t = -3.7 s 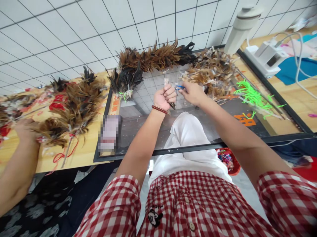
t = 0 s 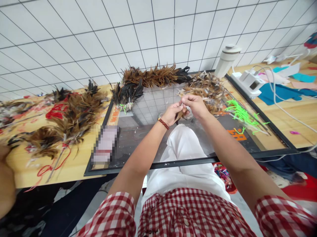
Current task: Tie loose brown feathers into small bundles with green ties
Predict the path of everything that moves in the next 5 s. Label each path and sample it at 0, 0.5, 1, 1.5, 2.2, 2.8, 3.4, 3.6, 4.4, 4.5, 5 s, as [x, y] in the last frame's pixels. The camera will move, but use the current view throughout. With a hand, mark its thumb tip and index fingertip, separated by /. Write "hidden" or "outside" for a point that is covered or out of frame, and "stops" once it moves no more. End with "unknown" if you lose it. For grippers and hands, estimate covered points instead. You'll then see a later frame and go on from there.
blue thread snips: [182, 114] [182, 114] [182, 114] [182, 114] [182, 114] [182, 114] [182, 114] [182, 114] [182, 114] [182, 114] [175, 112]
small brown feather bundle: [181, 111] [179, 113] [173, 112] [174, 112] [174, 113] [176, 113] [177, 115] [173, 112] [173, 112] [172, 112] [161, 108]
left hand: [185, 106]/[184, 108] [183, 103]/[182, 108] [173, 101]/[174, 103] [174, 101]/[174, 103] [173, 102]/[173, 104] [178, 101]/[178, 104] [179, 102]/[179, 106] [173, 101]/[173, 104] [171, 101]/[171, 103] [170, 101]/[170, 103] [158, 99]/[157, 101]
right hand: [180, 100]/[182, 103] [176, 100]/[180, 104] [198, 95]/[196, 95] [188, 96]/[187, 93] [174, 110]/[175, 111] [179, 101]/[182, 104] [186, 95]/[186, 97] [188, 95]/[187, 95] [188, 98]/[185, 98] [181, 102]/[179, 100] [178, 115]/[179, 113]

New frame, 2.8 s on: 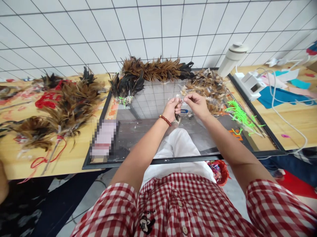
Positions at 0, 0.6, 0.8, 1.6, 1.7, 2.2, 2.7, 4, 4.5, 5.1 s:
blue thread snips: [184, 111] [184, 111] [184, 111] [184, 111] [184, 111] [176, 109] [171, 108] hidden hidden hidden
small brown feather bundle: [177, 111] [178, 112] [174, 109] [174, 109] [173, 109] [162, 104] [161, 104] [174, 105] stops
left hand: [180, 98]/[180, 102] [181, 100]/[181, 104] [175, 97]/[175, 101] [173, 98]/[173, 100] [171, 97]/[172, 99] [159, 95]/[159, 96] [158, 95]/[158, 96] [175, 95]/[175, 99] [175, 96]/[175, 101] [176, 96]/[175, 102]
right hand: [182, 98]/[185, 101] [189, 93]/[188, 94] [190, 93]/[189, 93] [190, 96]/[187, 95] [183, 99]/[181, 96] [179, 112]/[180, 110] [177, 100]/[176, 97] [176, 96]/[176, 96] [177, 96]/[178, 98] [178, 96]/[180, 98]

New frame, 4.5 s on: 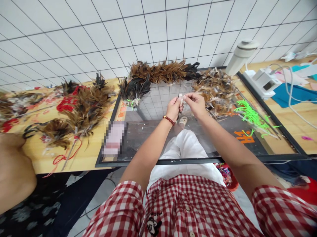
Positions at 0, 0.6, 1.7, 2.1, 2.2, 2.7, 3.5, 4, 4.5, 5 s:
small brown feather bundle: [180, 106] [179, 107] [179, 105] [181, 105] [181, 106] [178, 106] [183, 105] [183, 107] [186, 106] [174, 99]
left hand: [181, 96]/[180, 101] [182, 96]/[181, 102] [181, 95]/[180, 102] [184, 95]/[183, 103] [183, 95]/[183, 103] [181, 94]/[180, 102] [186, 96]/[184, 104] [187, 97]/[184, 105] [190, 95]/[189, 101] [172, 82]/[176, 89]
right hand: [182, 97]/[184, 98] [184, 96]/[186, 99] [186, 95]/[187, 98] [184, 96]/[185, 100] [184, 96]/[185, 100] [187, 94]/[185, 96] [184, 95]/[185, 101] [187, 98]/[181, 97] [186, 96]/[188, 98] [191, 109]/[189, 107]

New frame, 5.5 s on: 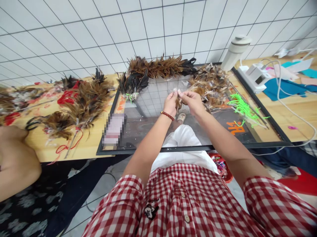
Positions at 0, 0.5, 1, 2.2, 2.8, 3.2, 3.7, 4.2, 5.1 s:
small brown feather bundle: [178, 101] [180, 102] [181, 103] [180, 103] [183, 102] [183, 105] [167, 102] [178, 102] [183, 107]
left hand: [177, 89]/[178, 93] [182, 90]/[182, 96] [182, 90]/[182, 97] [182, 90]/[182, 97] [185, 90]/[184, 99] [185, 94]/[185, 99] [163, 87]/[167, 94] [178, 91]/[179, 95] [189, 93]/[186, 100]
right hand: [179, 92]/[181, 97] [180, 94]/[181, 94] [180, 91]/[184, 96] [180, 94]/[184, 96] [182, 90]/[185, 96] [183, 94]/[178, 92] [179, 106]/[181, 102] [179, 93]/[181, 98] [188, 95]/[179, 95]

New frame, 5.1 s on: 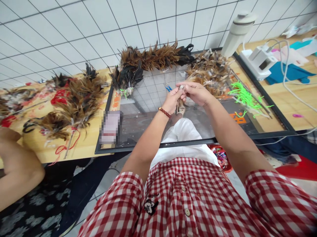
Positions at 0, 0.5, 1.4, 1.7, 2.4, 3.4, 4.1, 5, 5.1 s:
small brown feather bundle: [180, 100] [182, 102] [160, 86] [167, 88] [164, 90] [176, 99] [178, 100] [183, 108] [186, 112]
green tie: hidden hidden hidden hidden [283, 64] [180, 89] [181, 88] [190, 105] [194, 111]
left hand: [186, 84]/[183, 92] [188, 87]/[186, 93] [158, 80]/[162, 84] [165, 82]/[168, 86] [162, 80]/[164, 86] [181, 91]/[178, 95] [180, 92]/[179, 95] [189, 105]/[188, 111] [192, 109]/[190, 114]
right hand: [184, 87]/[176, 87] [182, 86]/[185, 90] [248, 86]/[244, 87] [239, 87]/[241, 86] [286, 50]/[285, 48] [178, 91]/[176, 90] [180, 89]/[181, 92] [175, 77]/[174, 77] [182, 79]/[181, 80]

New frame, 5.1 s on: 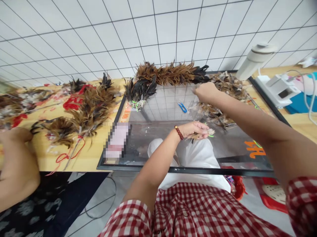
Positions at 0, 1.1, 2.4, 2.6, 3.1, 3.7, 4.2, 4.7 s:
small brown feather bundle: [201, 135] [192, 116] [198, 116] [196, 118] [196, 117] [201, 122] [197, 119] [198, 117]
green tie: [211, 135] [201, 113] [203, 113] hidden hidden hidden [203, 114] [198, 107]
left hand: [210, 134]/[204, 137] [196, 108]/[194, 115] [200, 114]/[199, 120] [196, 116]/[195, 121] [195, 115]/[196, 119] [210, 117]/[203, 125] [203, 107]/[201, 117] [203, 106]/[202, 111]
right hand: [195, 96]/[193, 96] [197, 115]/[198, 117] [201, 115]/[203, 118] [198, 123]/[200, 124] [197, 122]/[198, 123] [204, 115]/[206, 116] [207, 111]/[208, 112] [208, 112]/[202, 106]

